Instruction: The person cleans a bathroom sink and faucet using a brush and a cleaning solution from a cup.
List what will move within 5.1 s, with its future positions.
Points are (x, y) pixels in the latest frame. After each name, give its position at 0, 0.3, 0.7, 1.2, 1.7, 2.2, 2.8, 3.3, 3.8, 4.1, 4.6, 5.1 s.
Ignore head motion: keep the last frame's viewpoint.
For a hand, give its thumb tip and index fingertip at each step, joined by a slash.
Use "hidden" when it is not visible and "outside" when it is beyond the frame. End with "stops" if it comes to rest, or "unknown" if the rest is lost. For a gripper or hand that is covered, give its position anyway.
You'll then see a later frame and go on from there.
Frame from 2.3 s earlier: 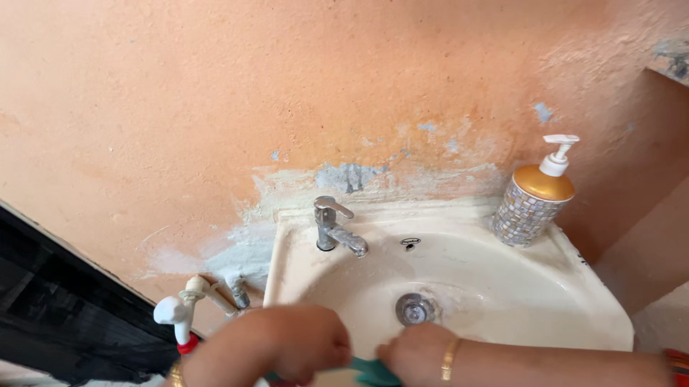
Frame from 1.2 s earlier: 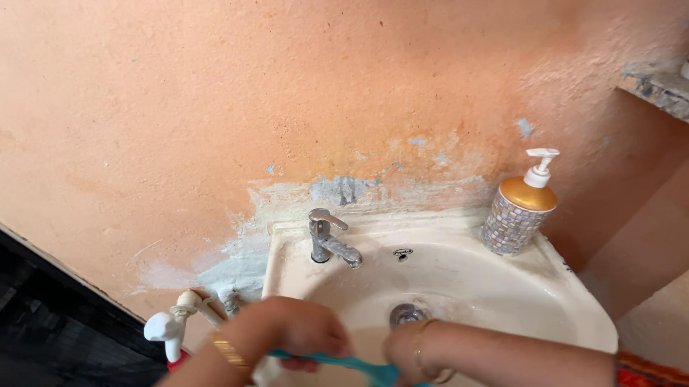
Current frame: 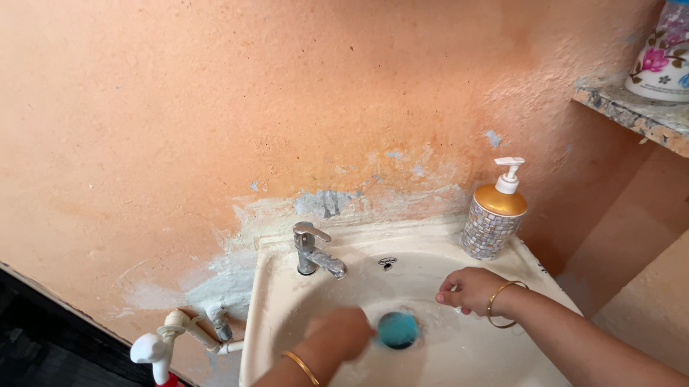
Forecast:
teal long-handled scrub brush: (371, 335) (375, 339) (395, 329) (450, 317) (462, 284) (431, 259) (450, 269) (397, 274) (356, 297) (423, 267) (376, 281) (373, 278)
left hand: (368, 323)/(351, 324) (371, 328)/(353, 332) (398, 353)/(395, 349) (362, 278)/(361, 278) (340, 234)/(332, 241) (336, 233)/(323, 237) (337, 241)/(328, 235) (329, 242)/(326, 232) (334, 232)/(331, 236) stops
right hand: (436, 299)/(443, 300) (431, 300)/(440, 305) (395, 315)/(421, 338) (437, 326)/(425, 312) (433, 290)/(447, 288) (410, 273)/(396, 264) (421, 280)/(417, 279) (392, 290)/(391, 288) (339, 316)/(336, 312) (387, 273)/(385, 265) (377, 267)/(367, 244) (370, 281)/(353, 270)

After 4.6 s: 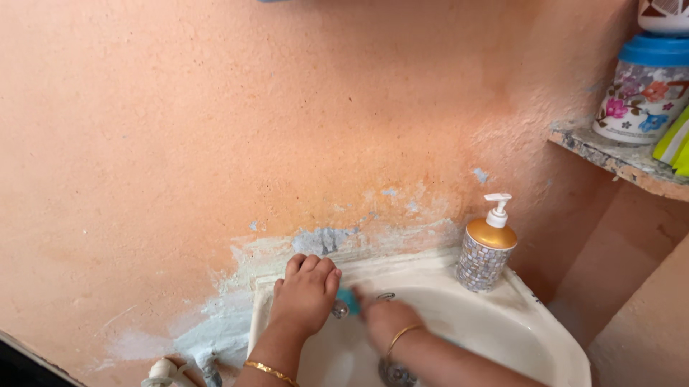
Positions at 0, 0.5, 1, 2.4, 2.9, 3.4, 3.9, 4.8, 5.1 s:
teal long-handled scrub brush: (377, 320) (373, 317) (444, 308) (438, 355) outside outside outside outside (509, 379)
right hand: (377, 305)/(365, 281) (370, 320)/(353, 309) (414, 317)/(400, 298) (401, 366)/(400, 359) outside/(367, 382) outside outside outside outside/(467, 386)

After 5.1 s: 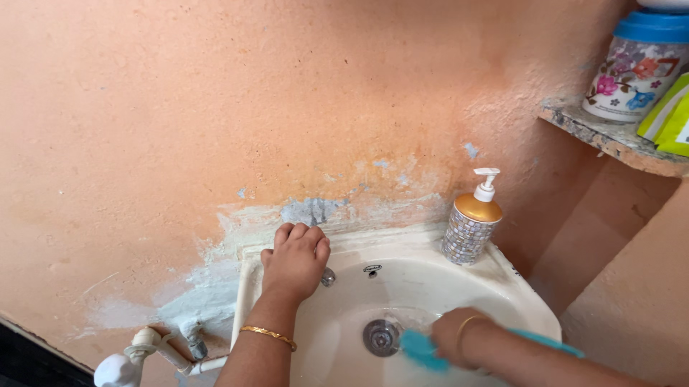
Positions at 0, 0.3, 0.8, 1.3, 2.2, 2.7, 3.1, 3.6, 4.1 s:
teal long-handled scrub brush: (487, 344) (491, 324) (421, 351) (407, 342) (361, 369) (402, 313) (386, 337) (411, 316) (423, 309)
right hand: (438, 359)/(447, 351) (447, 342)/(463, 335) (380, 373)/(412, 365) (372, 358)/(374, 341) (337, 360)/(361, 356) (359, 323)/(378, 321) (361, 341)/(362, 338) (394, 335)/(373, 328) (400, 347)/(383, 324)

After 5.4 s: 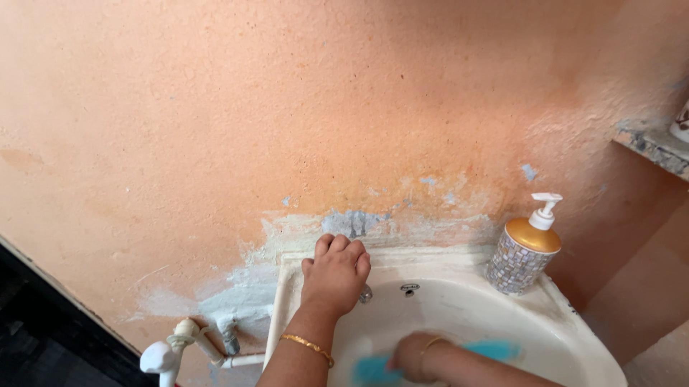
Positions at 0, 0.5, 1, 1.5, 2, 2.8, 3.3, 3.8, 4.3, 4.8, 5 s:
teal long-handled scrub brush: (436, 359) (460, 322) (516, 318) (546, 339) (456, 370) (522, 346) (433, 338) (453, 291) (426, 284) (409, 273) (431, 273)
left hand: (365, 257)/(361, 258) (363, 257)/(359, 258) (363, 259)/(359, 259) (362, 259)/(357, 259) (364, 257)/(359, 258) (370, 249)/(362, 250) (355, 234)/(347, 238) (365, 266)/(362, 264) (316, 301)/(310, 284) (336, 290)/(311, 267) (332, 284)/(316, 261)
right hand: (404, 371)/(391, 370) (414, 331)/(413, 329) (457, 330)/(473, 324) (498, 353)/(497, 350) (428, 374)/(418, 369) (467, 365)/(497, 361) (398, 345)/(403, 341) (427, 273)/(434, 283) (396, 274)/(409, 284) (373, 269)/(389, 282) (382, 281)/(397, 289)

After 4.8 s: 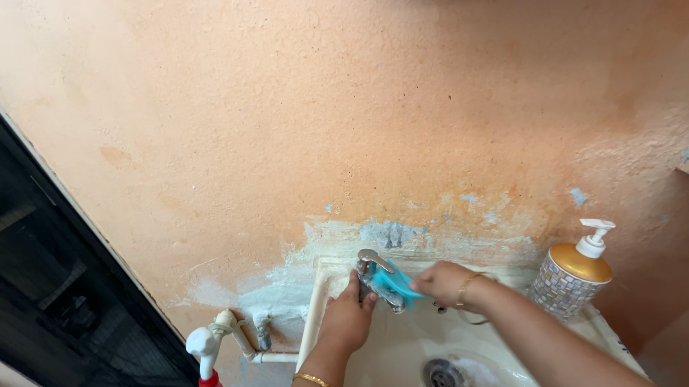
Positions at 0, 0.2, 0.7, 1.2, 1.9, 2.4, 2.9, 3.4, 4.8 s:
teal long-handled scrub brush: (447, 292) (470, 295) (460, 273) (468, 281) (466, 288) (478, 294) (457, 263) (460, 253) (472, 242)
left hand: (372, 300)/(350, 274) (369, 293)/(355, 269) (361, 314)/(352, 271) (361, 316)/(349, 272) (362, 317)/(353, 272) (371, 302)/(356, 274) (371, 301)/(358, 275) (372, 298)/(357, 275) (375, 304)/(356, 274)
right hand: (410, 284)/(425, 299) (418, 297)/(434, 306) (412, 291)/(419, 288) (412, 287)/(426, 286) (413, 286)/(417, 283) (422, 304)/(435, 304) (413, 256)/(406, 242) (405, 258)/(412, 258) (412, 267)/(423, 260)

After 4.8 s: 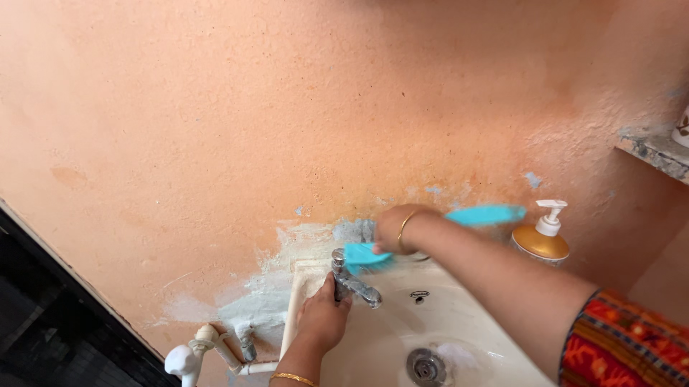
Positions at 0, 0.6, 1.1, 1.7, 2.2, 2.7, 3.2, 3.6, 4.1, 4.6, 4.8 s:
teal long-handled scrub brush: (433, 230) (437, 223) (419, 218) (418, 250) (411, 316) (418, 319) (408, 293) (450, 282) (431, 289) (423, 282) (420, 278)
left hand: (348, 299)/(329, 272) (347, 307)/(328, 272) (345, 309)/(326, 272) (341, 311)/(326, 273) (339, 313)/(324, 273) (345, 315)/(325, 271) (347, 319)/(323, 275) (349, 319)/(324, 275) (350, 320)/(325, 275) (340, 321)/(324, 275) (336, 320)/(322, 275)
right hand: (380, 259)/(390, 251) (372, 254)/(386, 240) (368, 252)/(382, 236) (365, 268)/(362, 244) (388, 301)/(386, 306) (379, 290)/(381, 300) (385, 281)/(379, 283) (395, 271)/(399, 283) (377, 273)/(383, 280) (372, 277)/(371, 272) (368, 274)/(364, 265)

